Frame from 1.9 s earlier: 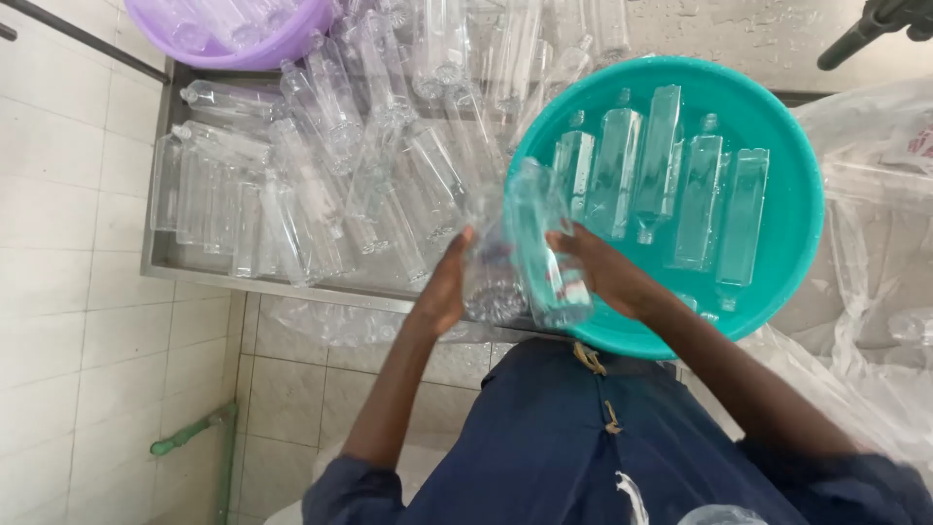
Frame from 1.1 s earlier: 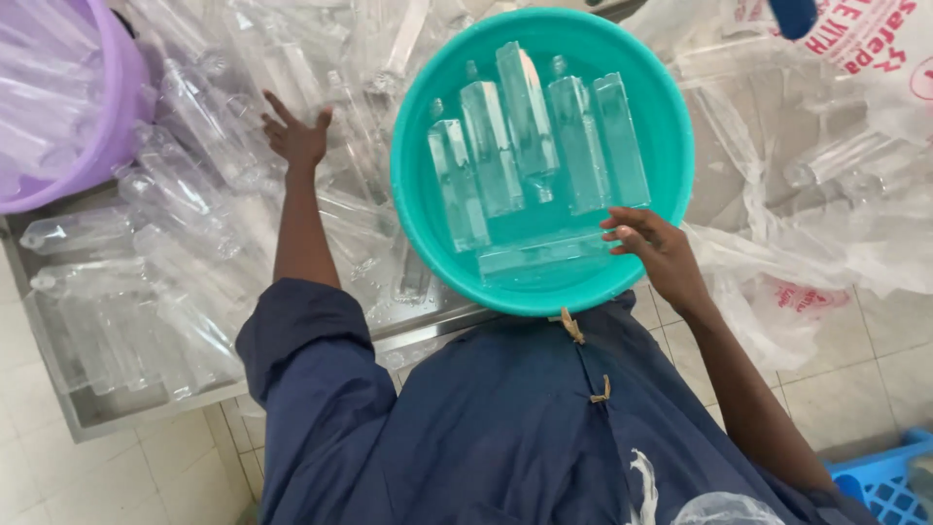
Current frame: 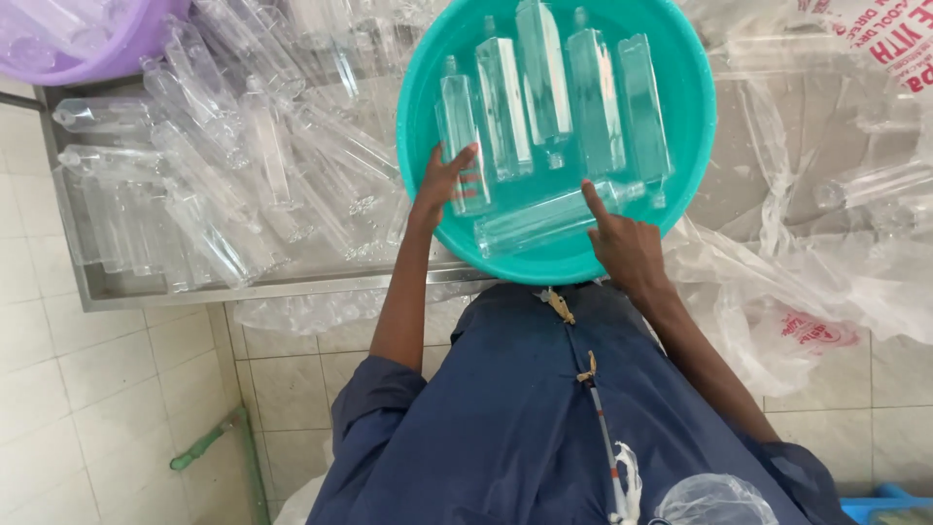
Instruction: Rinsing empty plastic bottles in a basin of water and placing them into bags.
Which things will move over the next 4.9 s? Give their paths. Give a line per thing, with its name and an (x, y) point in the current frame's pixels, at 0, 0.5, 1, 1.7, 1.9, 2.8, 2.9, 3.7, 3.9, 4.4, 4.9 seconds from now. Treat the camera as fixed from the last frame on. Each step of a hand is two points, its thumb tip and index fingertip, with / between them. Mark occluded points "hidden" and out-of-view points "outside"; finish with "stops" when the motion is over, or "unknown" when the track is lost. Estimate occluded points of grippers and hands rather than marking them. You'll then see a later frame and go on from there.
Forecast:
clear plastic bottle: (465, 140) (478, 176) (481, 182) (497, 174) (494, 170) (523, 143) stops
clear plastic bottle: (551, 219) (572, 234) (573, 232) (555, 175) (556, 169) (572, 138) stops
left hand: (475, 144)/(444, 140) (467, 167)/(479, 172) (456, 179)/(491, 172) (495, 174)/(495, 181) (515, 179)/(466, 169) (542, 155)/(506, 138) (542, 155)/(502, 137) (539, 158)/(509, 144) (536, 157)/(509, 147) (536, 159)/(506, 148) (520, 144)/(489, 146)
right hand: (594, 234)/(589, 185) (602, 210)/(566, 179) (551, 269)/(593, 201) (531, 211)/(575, 172) (534, 197)/(572, 154) (552, 171)/(542, 159) (547, 159)/(552, 161) (546, 172)/(583, 156) stops

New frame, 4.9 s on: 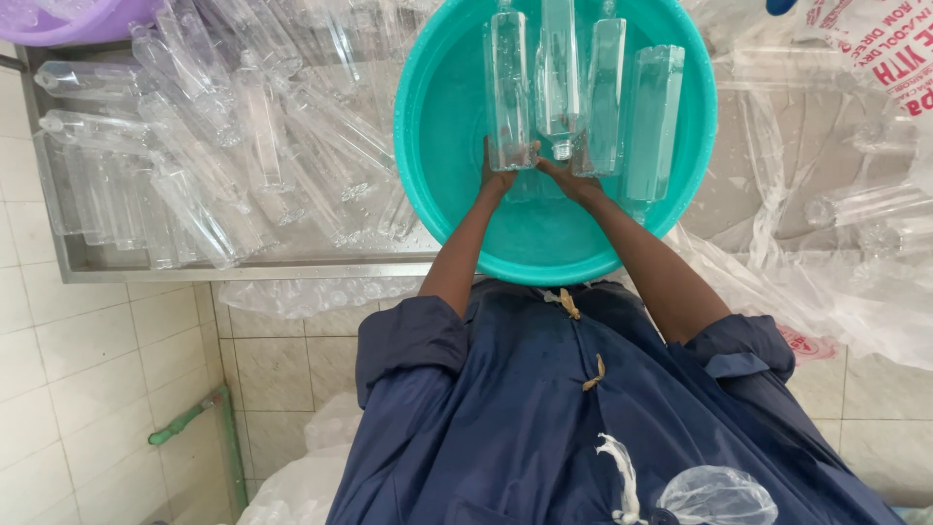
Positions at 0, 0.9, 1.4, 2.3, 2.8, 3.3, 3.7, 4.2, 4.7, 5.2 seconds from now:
left hand: (509, 126)/(478, 126) (518, 122)/(487, 117) (521, 126)/(490, 118) (527, 131)/(497, 117) (531, 138)/(503, 121) (527, 143)/(507, 128) (530, 143)/(508, 131) (535, 142)/(510, 134) (537, 143)/(509, 140) (539, 143)/(506, 145)
right hand: (531, 155)/(576, 142) (515, 144)/(576, 114) (517, 151)/(573, 122) (521, 153)/(577, 125) (508, 143)/(575, 109) (507, 149)/(568, 117) (509, 149)/(569, 118) (511, 150)/(566, 122) (513, 155)/(573, 124) (509, 153)/(562, 127)

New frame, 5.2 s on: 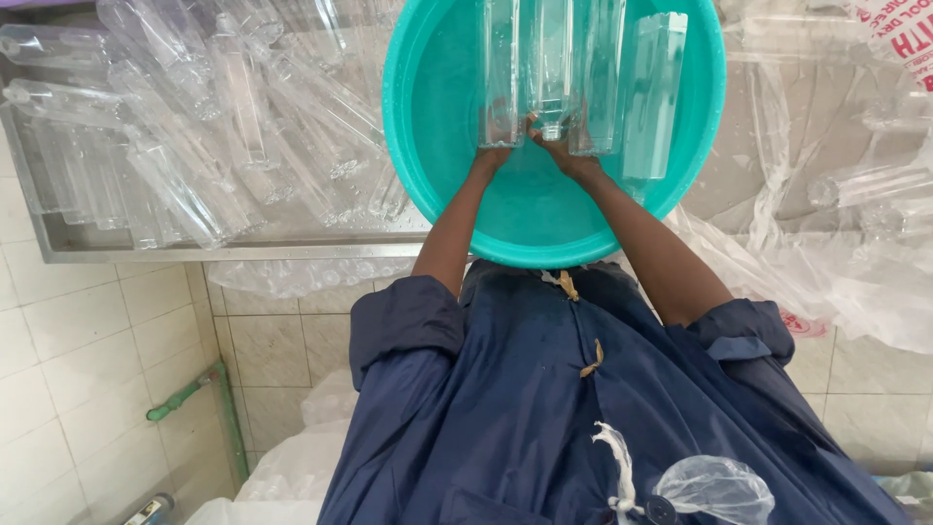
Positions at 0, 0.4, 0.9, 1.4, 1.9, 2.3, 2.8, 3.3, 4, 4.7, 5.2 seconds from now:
clear plastic bottle: hidden (495, 148) (493, 194) (493, 181) (488, 237) (475, 232) (499, 261) (482, 246) (476, 248) (474, 217) (502, 216)
clear plastic bottle: hidden (541, 145) (547, 191) (548, 183) (553, 241) (542, 232) (563, 261) (552, 248) (549, 248) (541, 225) (569, 226)
left hand: (549, 112)/(513, 114) (519, 133)/(482, 135) (505, 189)/(495, 190) (494, 188)/(479, 185) (502, 221)/(483, 179) (485, 213)/(487, 182) (486, 239)/(495, 210) (500, 212)/(478, 178) (481, 218)/(478, 193) (464, 204)/(489, 200) (489, 194)/(522, 203)
right hand: (517, 122)/(572, 95) (518, 151)/(552, 144) (543, 201)/(558, 188) (536, 202)/(564, 166) (536, 236)/(554, 177) (529, 227)/(527, 188) (540, 242)/(543, 189) (535, 224)/(557, 185) (553, 226)/(539, 221) (562, 214)/(531, 212) (592, 218)/(567, 200)

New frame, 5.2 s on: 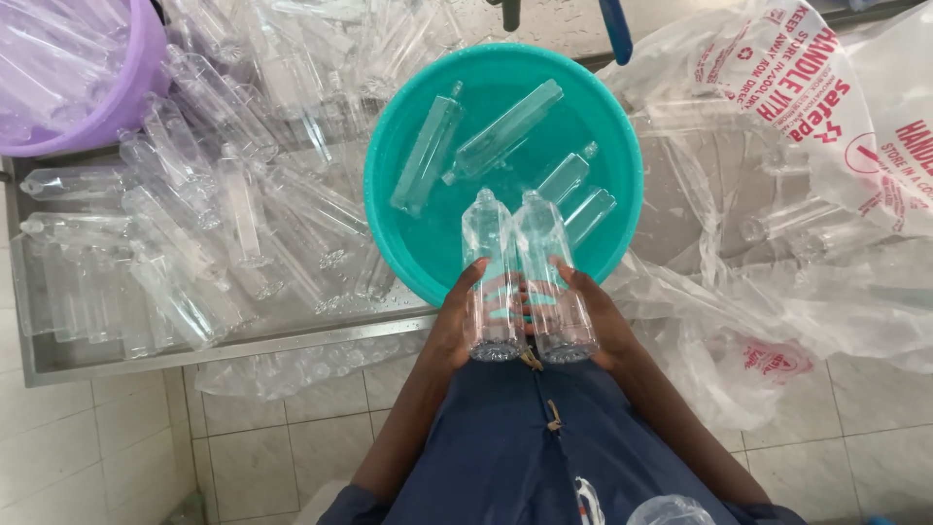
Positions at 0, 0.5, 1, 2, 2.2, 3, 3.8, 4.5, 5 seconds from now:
clear plastic bottle: (491, 277) (507, 273) (497, 271) (401, 297) (387, 304) (375, 263) hidden hidden hidden
clear plastic bottle: (551, 279) (567, 276) (570, 272) (465, 269) (474, 267) (411, 245) hidden hidden hidden
clear plastic bottle: (560, 184) (560, 184) (560, 184) (560, 184) (560, 184) (560, 184) (560, 184) (560, 184) (522, 169)
clear plastic bottle: (583, 222) (583, 222) (583, 222) (583, 222) (583, 222) (583, 222) (583, 222) (518, 266) (606, 226)
left hand: (478, 258)/(507, 266) (499, 252)/(511, 254) (477, 243)/(521, 259) (367, 297)/(420, 271) (356, 295)/(419, 275) (335, 284)/(387, 229) (266, 79)/(207, 89) (521, 185)/(516, 162) (538, 188)/(502, 158)
right hand: (569, 266)/(545, 259) (586, 264)/(564, 253) (593, 246)/(556, 259) (461, 272)/(474, 236) (485, 236)/(456, 257) (425, 274)/(423, 229) (526, 272)/(520, 241) (554, 282)/(528, 232) (631, 253)/(626, 205)

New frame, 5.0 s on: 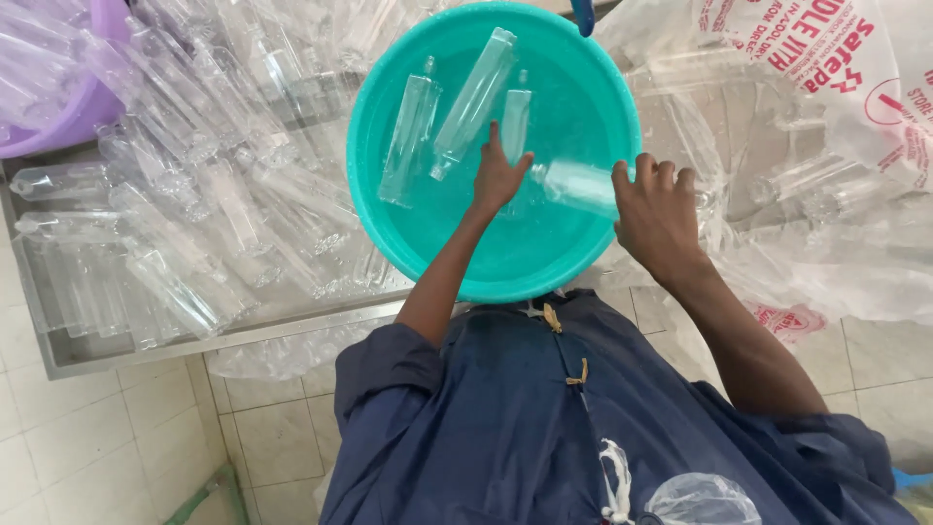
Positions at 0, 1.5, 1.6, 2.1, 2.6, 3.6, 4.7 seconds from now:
clear plastic bottle: (515, 134) (483, 143) (483, 144) (478, 145) (483, 143) stops
clear plastic bottle: (605, 191) (517, 139) stops
left hand: (531, 154)/(493, 123) (497, 193)/(487, 148) (511, 157)/(454, 142) (511, 157)/(455, 140) (524, 160)/(464, 140) (529, 157)/(466, 135) (520, 153)/(459, 135)
right hand: (629, 221)/(622, 170) (500, 171)/(534, 116) stops

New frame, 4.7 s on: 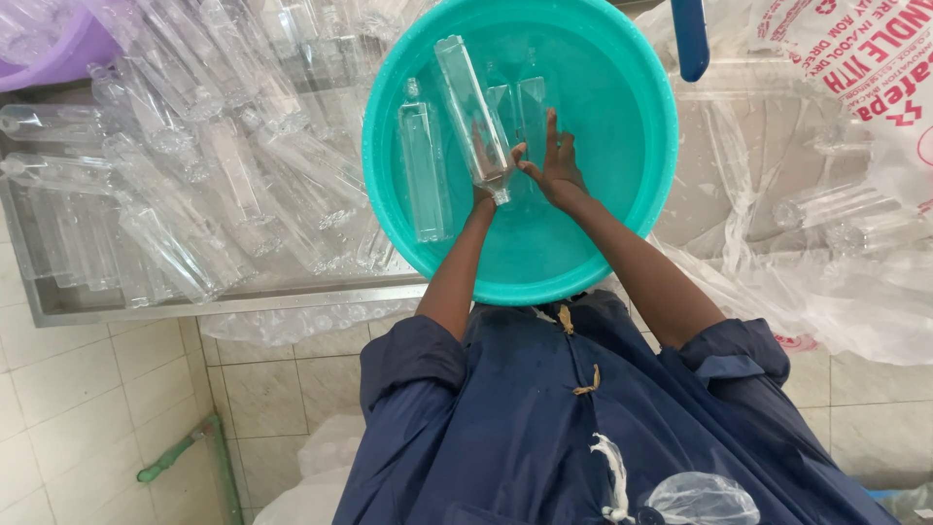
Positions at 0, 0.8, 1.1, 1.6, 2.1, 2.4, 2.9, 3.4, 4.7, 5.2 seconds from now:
clear plastic bottle: (501, 127) (503, 124) (503, 124) (504, 124) (504, 123) (504, 122) (503, 123) (501, 124) (498, 126) (509, 146)
clear plastic bottle: (534, 125) (535, 122) (535, 122) (535, 122) (535, 121) (536, 120) (535, 120) (534, 121) (528, 124) (557, 149)
left hand: (536, 143)/(474, 115) (536, 139)/(475, 117) (537, 141)/(473, 119) (541, 140)/(472, 116) (537, 135)/(473, 118) (540, 146)/(477, 118) (533, 143)/(470, 111) (526, 139)/(479, 116) (521, 124)/(476, 123) (515, 162)/(493, 159)
right hand: (514, 159)/(553, 108) (514, 157)/(554, 107) (515, 158)/(554, 107) (516, 157)/(556, 108) (515, 155)/(556, 103) (514, 156)/(555, 102) (516, 156)/(554, 103) (507, 160)/(551, 106) (517, 151)/(550, 107) (538, 162)/(568, 135)

